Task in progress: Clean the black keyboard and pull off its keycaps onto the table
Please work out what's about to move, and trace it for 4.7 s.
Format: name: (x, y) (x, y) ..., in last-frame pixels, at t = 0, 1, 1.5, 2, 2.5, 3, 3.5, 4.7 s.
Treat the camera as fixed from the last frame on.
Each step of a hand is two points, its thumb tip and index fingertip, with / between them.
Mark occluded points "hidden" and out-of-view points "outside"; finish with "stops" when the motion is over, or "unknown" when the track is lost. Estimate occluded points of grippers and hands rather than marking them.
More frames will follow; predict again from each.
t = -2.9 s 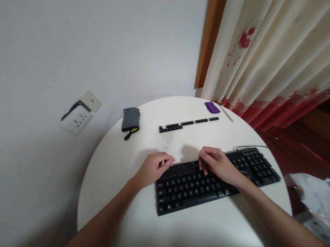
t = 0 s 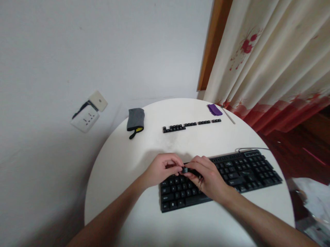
wire keycap puller with black handle: (199, 176) (195, 131) (194, 129) (193, 127) (193, 127) (207, 123) (220, 148) (212, 162)
black keycap: (185, 169) (190, 132) (188, 129) stops
left hand: (184, 169)/(182, 168) (174, 157)/(176, 160) (174, 158)/(175, 161) (174, 159)/(176, 161) stops
right hand: (187, 175)/(184, 170) (191, 135)/(193, 136) (190, 131)/(192, 133) (189, 130)/(191, 131) (189, 130)/(190, 131) (208, 117)/(201, 124) (220, 140)/(217, 149) (204, 158)/(207, 167)

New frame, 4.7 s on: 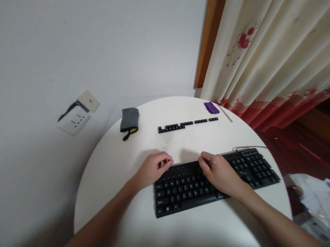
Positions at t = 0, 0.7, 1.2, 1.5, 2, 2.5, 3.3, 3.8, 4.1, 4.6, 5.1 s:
wire keycap puller with black handle: (208, 163) (208, 164) (209, 162) (206, 159) (195, 166) (194, 166) (197, 173) (194, 178) (207, 139) (196, 130) (194, 128)
black keycap: (200, 170) (200, 170) (200, 170) (192, 161) (177, 165) (177, 166) (177, 167) (179, 173) (195, 136) (189, 130) (188, 128)
left hand: (171, 162)/(172, 166) (171, 162)/(172, 165) (171, 163)/(172, 166) (172, 162)/(173, 164) (176, 172)/(176, 161) (174, 169)/(177, 166) (175, 170)/(177, 165) (178, 178)/(181, 170) (166, 158)/(169, 149) (165, 157)/(171, 154) (165, 157)/(170, 154)
right hand: (199, 159)/(203, 168) (201, 157)/(203, 167) (202, 154)/(205, 164) (204, 150)/(202, 159) (190, 166)/(187, 167) (190, 165)/(186, 167) (190, 171)/(183, 166) (183, 179)/(179, 173) (198, 140)/(197, 138) (191, 132)/(193, 133) (190, 130)/(192, 131)

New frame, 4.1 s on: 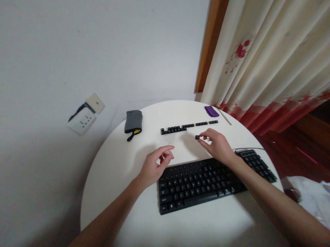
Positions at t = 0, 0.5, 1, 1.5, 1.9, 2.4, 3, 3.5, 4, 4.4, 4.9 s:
wire keycap puller with black handle: (208, 140) (197, 132) (195, 130) (194, 129) (193, 129) (219, 136) (217, 157) (211, 163) (213, 163) (213, 163) (214, 161)
black keycap: (197, 137) (191, 132) (190, 130) stops
left hand: (169, 157)/(173, 149) (169, 156)/(174, 153) (168, 157)/(174, 153) (169, 157)/(174, 151) (170, 158)/(175, 154) (170, 159)/(175, 158) (172, 159)/(176, 159) stops
right hand: (199, 141)/(198, 139) (192, 134)/(194, 135) (191, 132)/(193, 133) (191, 131)/(191, 132) (191, 131)/(191, 132) (221, 125)/(211, 131) (209, 156)/(212, 166) (205, 161)/(209, 169) (207, 160)/(208, 166) (208, 159)/(207, 166) (210, 158)/(210, 164)

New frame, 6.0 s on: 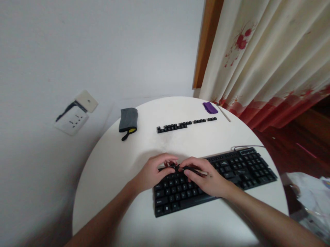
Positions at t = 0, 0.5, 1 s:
wire keycap puller with black handle: (191, 169) (192, 168) (210, 160)
black keycap: (176, 168) (176, 165) (173, 161)
right hand: (185, 172)/(180, 169) (186, 169)/(181, 168) (206, 153)/(199, 160)

